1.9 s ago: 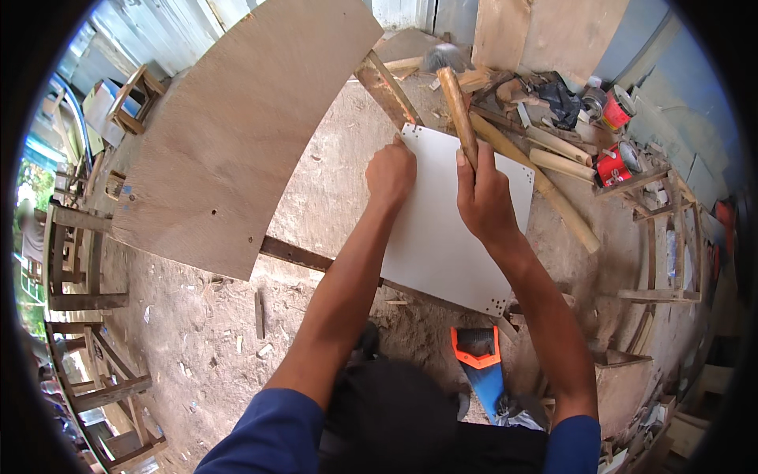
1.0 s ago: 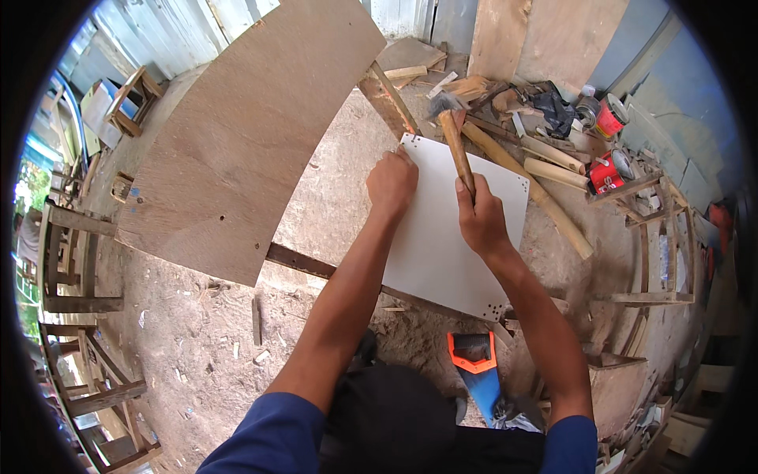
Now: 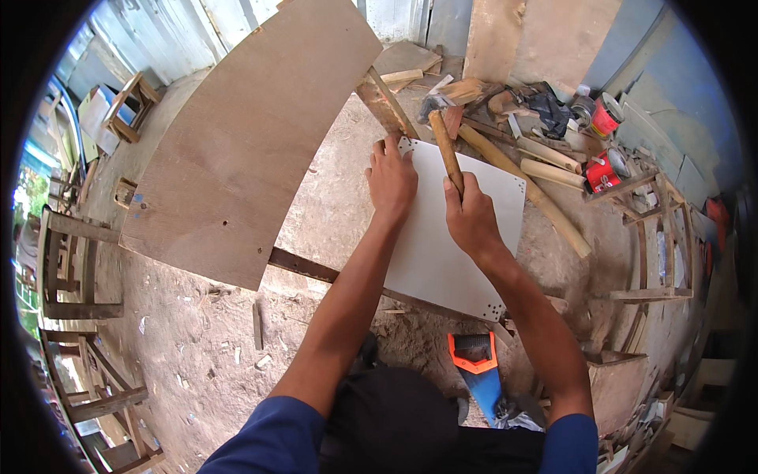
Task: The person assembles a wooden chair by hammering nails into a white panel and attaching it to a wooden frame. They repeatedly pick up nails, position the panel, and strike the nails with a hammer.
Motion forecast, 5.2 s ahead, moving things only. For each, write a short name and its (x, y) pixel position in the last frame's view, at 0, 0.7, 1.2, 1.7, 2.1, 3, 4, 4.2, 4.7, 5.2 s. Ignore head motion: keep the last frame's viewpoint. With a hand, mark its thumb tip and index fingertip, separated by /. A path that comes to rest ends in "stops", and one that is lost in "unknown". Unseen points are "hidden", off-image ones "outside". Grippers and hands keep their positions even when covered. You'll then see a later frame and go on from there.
wooden-handled claw hammer: (445, 145) (444, 142) (430, 139) (433, 139) (437, 127) (439, 144) (459, 121) (448, 130) (438, 137) (456, 126)
left hand: (407, 150)/(398, 148) (409, 136)/(403, 135) (410, 136)/(404, 134) (411, 136)/(405, 134) (406, 137)/(404, 133) (386, 149)/(385, 150) stops
right hand: (448, 181)/(455, 187) (450, 178)/(457, 184) (441, 170)/(452, 174) (443, 167)/(453, 173) (441, 171)/(451, 178) (451, 167)/(459, 179) (458, 160)/(465, 173) (458, 165)/(465, 178) (452, 167)/(461, 178) (462, 160)/(469, 172)

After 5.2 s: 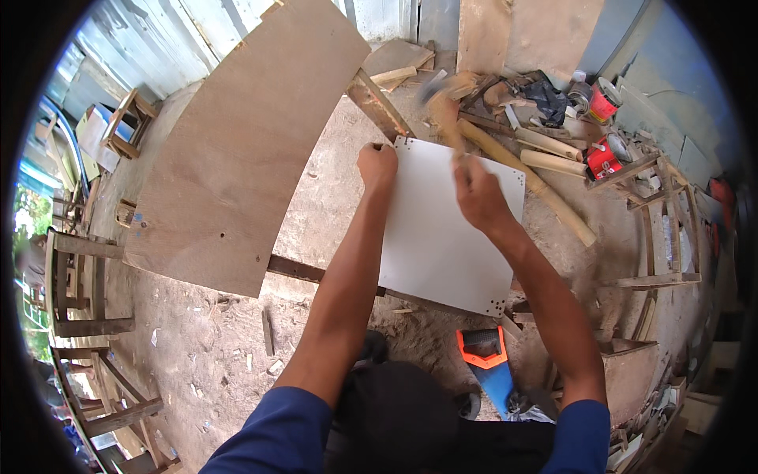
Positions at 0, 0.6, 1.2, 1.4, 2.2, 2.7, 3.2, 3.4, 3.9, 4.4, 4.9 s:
wooden-handled claw hammer: (449, 124) (457, 122) (460, 109) (448, 132) (427, 144) (421, 154) (529, 199) (541, 229) (543, 259) (544, 292) (542, 325)
wooden chair with white seat: (379, 210) (379, 210) (379, 210) (379, 210) (379, 210) (379, 210) (395, 205) (397, 210) (427, 198) (404, 205) (395, 203)
left hand: (383, 148)/(383, 149) (378, 148)/(378, 147) (367, 145)/(366, 145) (366, 145)/(366, 149) (365, 135)/(379, 151) (362, 131)/(381, 145) (399, 139)/(384, 146) (401, 150)/(386, 169) (364, 115)/(382, 105) (340, 143)/(351, 127) (339, 136)/(337, 125)
right hand: (458, 158)/(466, 170) (450, 160)/(457, 172) (451, 154)/(458, 164) (457, 159)/(467, 169) (438, 176)/(452, 183) (434, 178)/(448, 185) (514, 227)/(519, 241) (523, 247)/(521, 256) (533, 287)/(527, 277) (516, 313)/(515, 295) (475, 330)/(486, 316)

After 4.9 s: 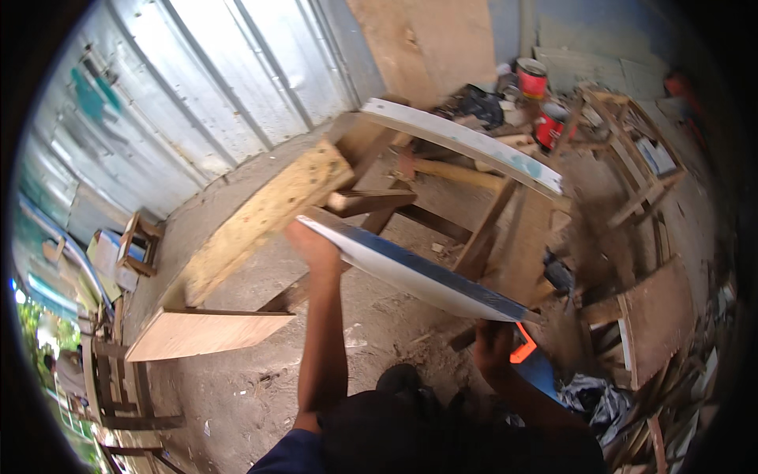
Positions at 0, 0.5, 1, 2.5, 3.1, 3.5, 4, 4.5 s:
wooden-handled claw hammer: (539, 294) (518, 296) (493, 238) (517, 217) (491, 178) (490, 170) (503, 181) (488, 177)
wooden chair with white seat: (361, 243) (381, 234) (358, 233) (370, 220) (389, 194) (390, 183) (387, 195) (394, 192)
left hand: (306, 210)/(303, 203) (283, 195)/(294, 187) (353, 155)/(354, 176) (270, 176)/(280, 181) (303, 159)/(313, 165) (345, 225)/(360, 222) (345, 245)/(363, 238) (369, 239)/(368, 235)
right hand: (478, 324)/(484, 309) (465, 324)/(469, 312) (481, 248)/(482, 267) (501, 251)/(503, 246) (486, 212)/(494, 206) (486, 202)/(494, 196) (493, 213)/(499, 207) (469, 221)/(494, 199)

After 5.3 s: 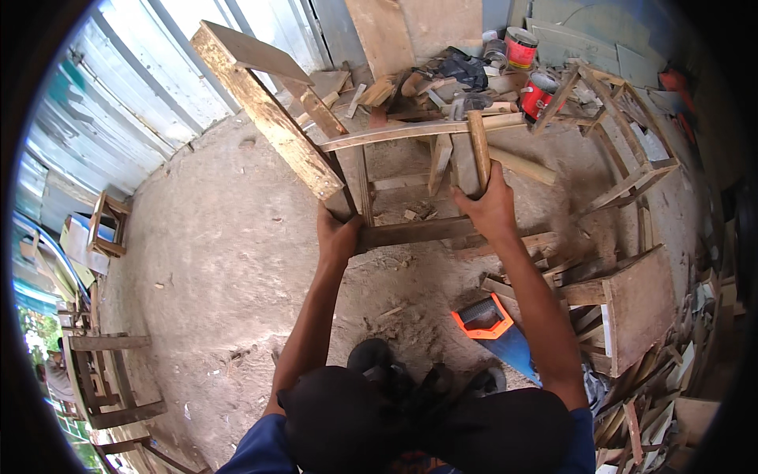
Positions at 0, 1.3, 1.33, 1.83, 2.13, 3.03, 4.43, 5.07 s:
wooden-handled claw hammer: (478, 142) (493, 276) (501, 279) (514, 289) (464, 304) (351, 293) (448, 312) (437, 327)
wooden chair with white seat: (361, 154) (357, 166) (358, 167) (368, 150) (362, 147) (368, 152) (366, 150) (361, 181)
left hand: (359, 217)/(341, 193) (349, 219)/(339, 205) (351, 219)/(340, 205) (331, 181)/(332, 178) (318, 174)/(341, 174) (304, 197)/(343, 185) (319, 194)/(349, 191) (321, 234)/(340, 222)
right hand: (454, 189)/(479, 169) (487, 307)/(486, 304) (490, 304)/(488, 303) (492, 314)/(487, 314) (458, 329)/(456, 330) (370, 307)/(387, 290) (444, 332)/(447, 336) (501, 284)/(510, 272)

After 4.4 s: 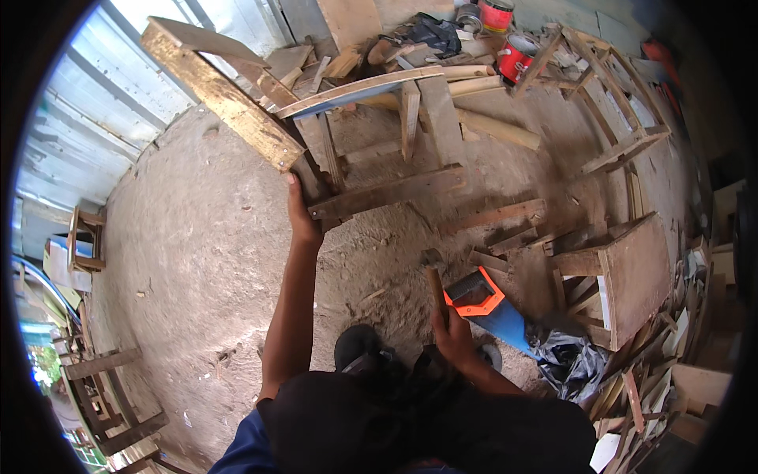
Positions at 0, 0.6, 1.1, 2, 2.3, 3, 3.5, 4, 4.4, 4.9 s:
wooden-handled claw hammer: (436, 290) (425, 307) stops
wooden chair with white seat: (332, 124) (329, 158) (321, 168) (323, 159) (325, 156) (322, 158) (323, 155) (325, 138) (325, 138) (324, 155)
left hand: (284, 178)/(317, 171) (291, 221)/(310, 205) (305, 239)/(317, 226) (301, 218)/(319, 210) (300, 213)/(316, 205) (306, 222)/(330, 218) (312, 219)/(332, 215) (303, 222)/(311, 211) (336, 189)/(333, 185) (337, 213)/(333, 206)
right hand: (433, 313)/(436, 316) (491, 258)/(499, 244) (471, 235)/(474, 221) (433, 199)/(459, 186) (441, 191)/(455, 182) (442, 191)/(454, 180) (444, 188)/(454, 179) (435, 171)/(448, 168) (437, 174)/(444, 175) (442, 196)/(451, 203)

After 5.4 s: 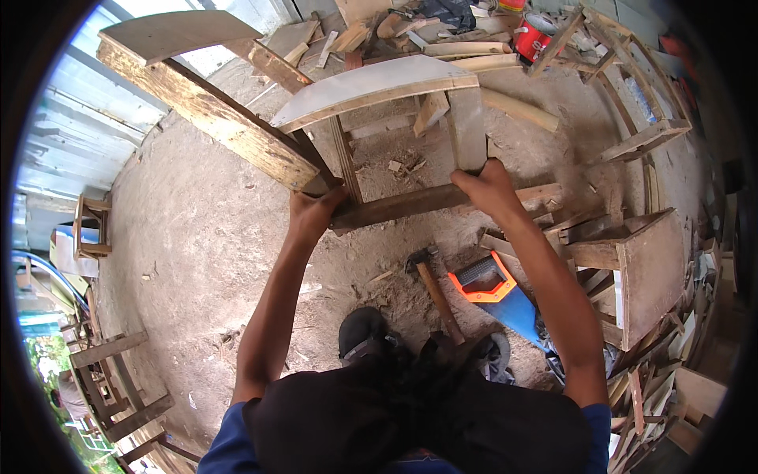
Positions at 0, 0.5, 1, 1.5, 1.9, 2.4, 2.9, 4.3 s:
wooden-handled claw hammer: (434, 292) (434, 292) (434, 292) (431, 278) (457, 276) (500, 124) (457, 128) (451, 278)
wooden chair with white seat: (329, 130) (312, 144) (305, 148) (349, 76) (363, 72) (381, 74) (379, 74) (294, 99)
left hand: (346, 188)/(342, 182) (340, 208)/(334, 204) (334, 212)/(325, 204) (324, 128)/(316, 114) (345, 125)/(328, 110) (369, 137)/(349, 115) (369, 138)/(348, 113) (290, 154)/(290, 145)
right hand: (455, 176)/(462, 183) (439, 196)/(442, 187) (414, 197)/(428, 176) (422, 299)/(442, 279) (468, 302)/(473, 283) (527, 171)/(530, 136) (507, 167)/(519, 144) (454, 305)/(460, 300)

